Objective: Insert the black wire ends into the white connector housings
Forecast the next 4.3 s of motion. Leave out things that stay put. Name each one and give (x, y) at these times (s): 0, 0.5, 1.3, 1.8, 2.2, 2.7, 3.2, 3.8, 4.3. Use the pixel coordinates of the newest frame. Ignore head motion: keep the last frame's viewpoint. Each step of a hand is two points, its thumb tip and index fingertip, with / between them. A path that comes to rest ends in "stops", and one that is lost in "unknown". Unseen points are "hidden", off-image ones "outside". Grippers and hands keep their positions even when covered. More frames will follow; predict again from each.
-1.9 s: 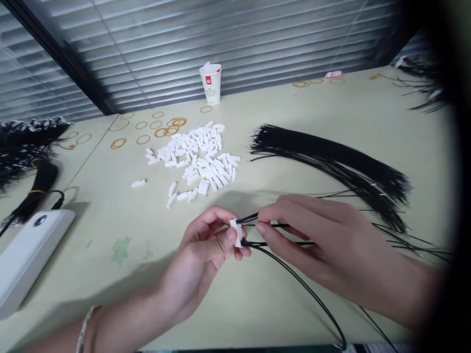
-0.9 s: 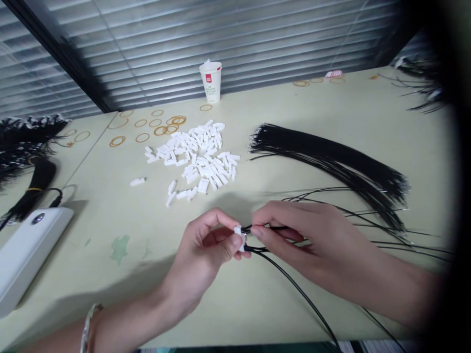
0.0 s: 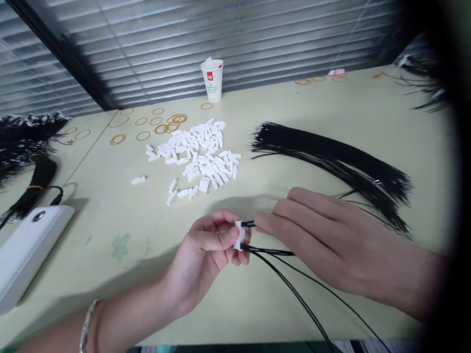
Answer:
small bunch of black wires: (298, 273) (299, 275) (295, 284) (300, 282) (301, 280) (301, 279) (299, 277) (299, 278) (301, 283)
left hand: (243, 231)/(240, 222) (245, 230)/(242, 224) (245, 230)/(242, 226) (247, 239)/(243, 231) (244, 234)/(244, 231) (244, 234)/(245, 230) (248, 233)/(248, 235) (248, 235)/(247, 235) (251, 234)/(248, 230)
right hand: (285, 230)/(264, 232) (278, 231)/(262, 230) (278, 254)/(272, 250) (283, 250)/(272, 247) (282, 243)/(279, 248) (279, 238)/(279, 248) (272, 232)/(284, 248) (272, 236)/(271, 244) (268, 235)/(268, 248)

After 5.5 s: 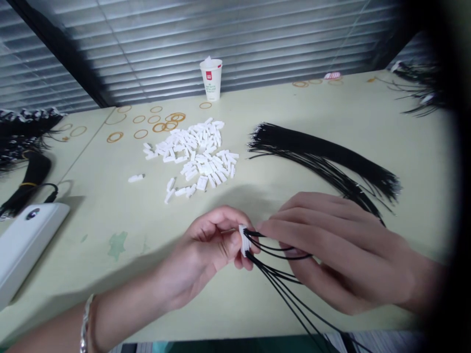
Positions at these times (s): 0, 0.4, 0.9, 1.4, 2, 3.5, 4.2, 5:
white connector housing: (244, 241) (223, 212) (155, 161) (136, 153) (132, 147) (135, 144) hidden hidden
small bunch of black wires: (291, 286) (273, 237) (244, 174) (244, 157) (244, 144) (247, 157) hidden hidden
left hand: (246, 235)/(249, 233) (225, 209)/(228, 205) (158, 159)/(160, 153) (123, 146)/(132, 144) (127, 144)/(132, 142) (129, 143)/(133, 139) (156, 154)/(161, 151) (174, 189)/(185, 179)
right hand: (291, 242)/(264, 236) (251, 237)/(241, 210) (271, 188)/(282, 202) (285, 165)/(289, 181) (294, 147)/(276, 164) (286, 159)/(280, 169) unknown

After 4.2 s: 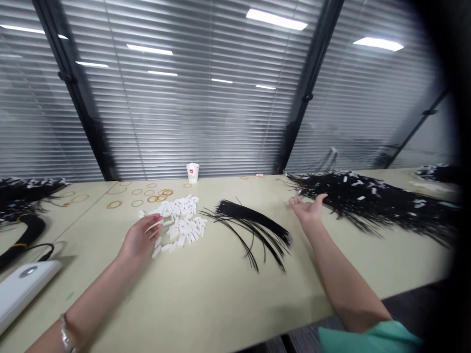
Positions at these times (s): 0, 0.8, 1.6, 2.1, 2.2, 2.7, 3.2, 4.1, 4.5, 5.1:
single black wire: hidden hidden hidden (247, 210) (245, 209) (242, 207) (250, 214) (225, 231) (215, 252) (223, 233)
single black wire: hidden hidden hidden (249, 212) (246, 212) (243, 206) (252, 215) (226, 230) (216, 250) (224, 232)
left hand: (157, 218)/(159, 216) (163, 245)/(171, 238) (171, 243)/(170, 245) (171, 233)/(175, 235) (179, 238)/(185, 237) (202, 278)/(208, 269) (204, 256)/(210, 263) (201, 267)/(212, 263) (195, 258)/(194, 257) (199, 270)/(203, 251)

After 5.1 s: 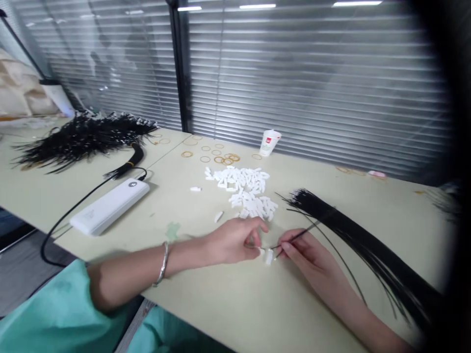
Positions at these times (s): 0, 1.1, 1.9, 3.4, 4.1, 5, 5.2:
single black wire: (305, 230) (330, 201) (306, 192) (294, 234) (287, 229) (272, 220) (291, 225)
single black wire: (308, 229) (343, 295) (303, 324) (313, 313) (340, 204) (311, 249) (303, 235)
left hand: (257, 253)/(269, 236) (257, 264)/(277, 254) (258, 263)/(279, 253) (257, 265)/(269, 260) (258, 262)/(264, 260) (264, 267)/(271, 248) (264, 267)/(272, 237)
right hand: (286, 243)/(285, 243) (286, 264)/(277, 256) (281, 264)/(277, 262) (283, 262)/(273, 256) (317, 237)/(307, 236) (276, 258)/(277, 257) (274, 259)/(277, 263)

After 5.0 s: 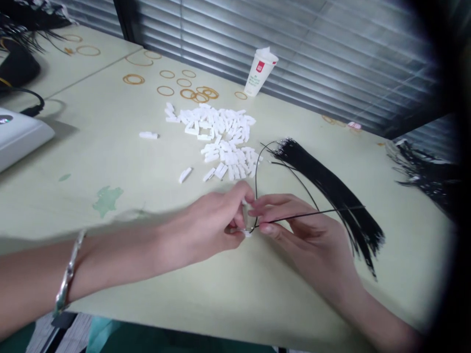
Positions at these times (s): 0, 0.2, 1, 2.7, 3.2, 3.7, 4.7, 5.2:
single black wire: (257, 176) (281, 182) (283, 185) (287, 190) (283, 187) (277, 182) stops
single black wire: (309, 214) (295, 195) (296, 200) (275, 190) (273, 187) (269, 179) (277, 176) (277, 175)
single black wire: (305, 188) (305, 188) (305, 188) (309, 199) (325, 186) hidden (322, 192) (318, 209)
left hand: (241, 234)/(252, 212) (240, 233)/(254, 199) (241, 232)/(256, 204) (240, 229)/(242, 241) (238, 226)/(238, 236) (234, 224)/(238, 231) (232, 226)/(228, 231) (234, 228)/(229, 232)
right hand: (259, 225)/(260, 225) (254, 224)/(258, 228) (251, 228)/(255, 229) (345, 237)/(357, 251) unknown

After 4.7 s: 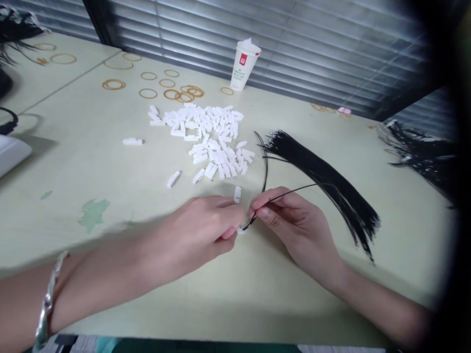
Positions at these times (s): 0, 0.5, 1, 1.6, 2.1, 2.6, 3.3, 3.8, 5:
single black wire: (266, 176) (265, 176) (268, 172) (267, 162) (263, 161) (268, 162) (265, 168) (274, 176) (272, 181)
single black wire: (265, 172) (264, 172) (267, 167) (267, 157) (263, 156) (264, 156) (264, 163) (269, 174) (266, 179)
single black wire: (305, 186) (303, 204) (318, 203) (344, 203) (335, 203) (393, 208) (214, 141) (204, 173) (225, 168)
left hand: (225, 227)/(220, 233) (227, 228)/(220, 235) (227, 228)/(221, 233) (227, 228)/(216, 228) (228, 227)/(215, 224) (232, 229)/(218, 225) (231, 230)/(218, 231) (230, 231)/(222, 235) (232, 235)/(222, 237)
right hand: (258, 208)/(254, 211) (250, 211)/(250, 212) (250, 202)/(254, 208) (243, 189)/(245, 198) (242, 177)/(241, 183) (265, 169)/(257, 183) (252, 196)/(255, 211) (251, 215)/(257, 232) (250, 227)/(258, 236)

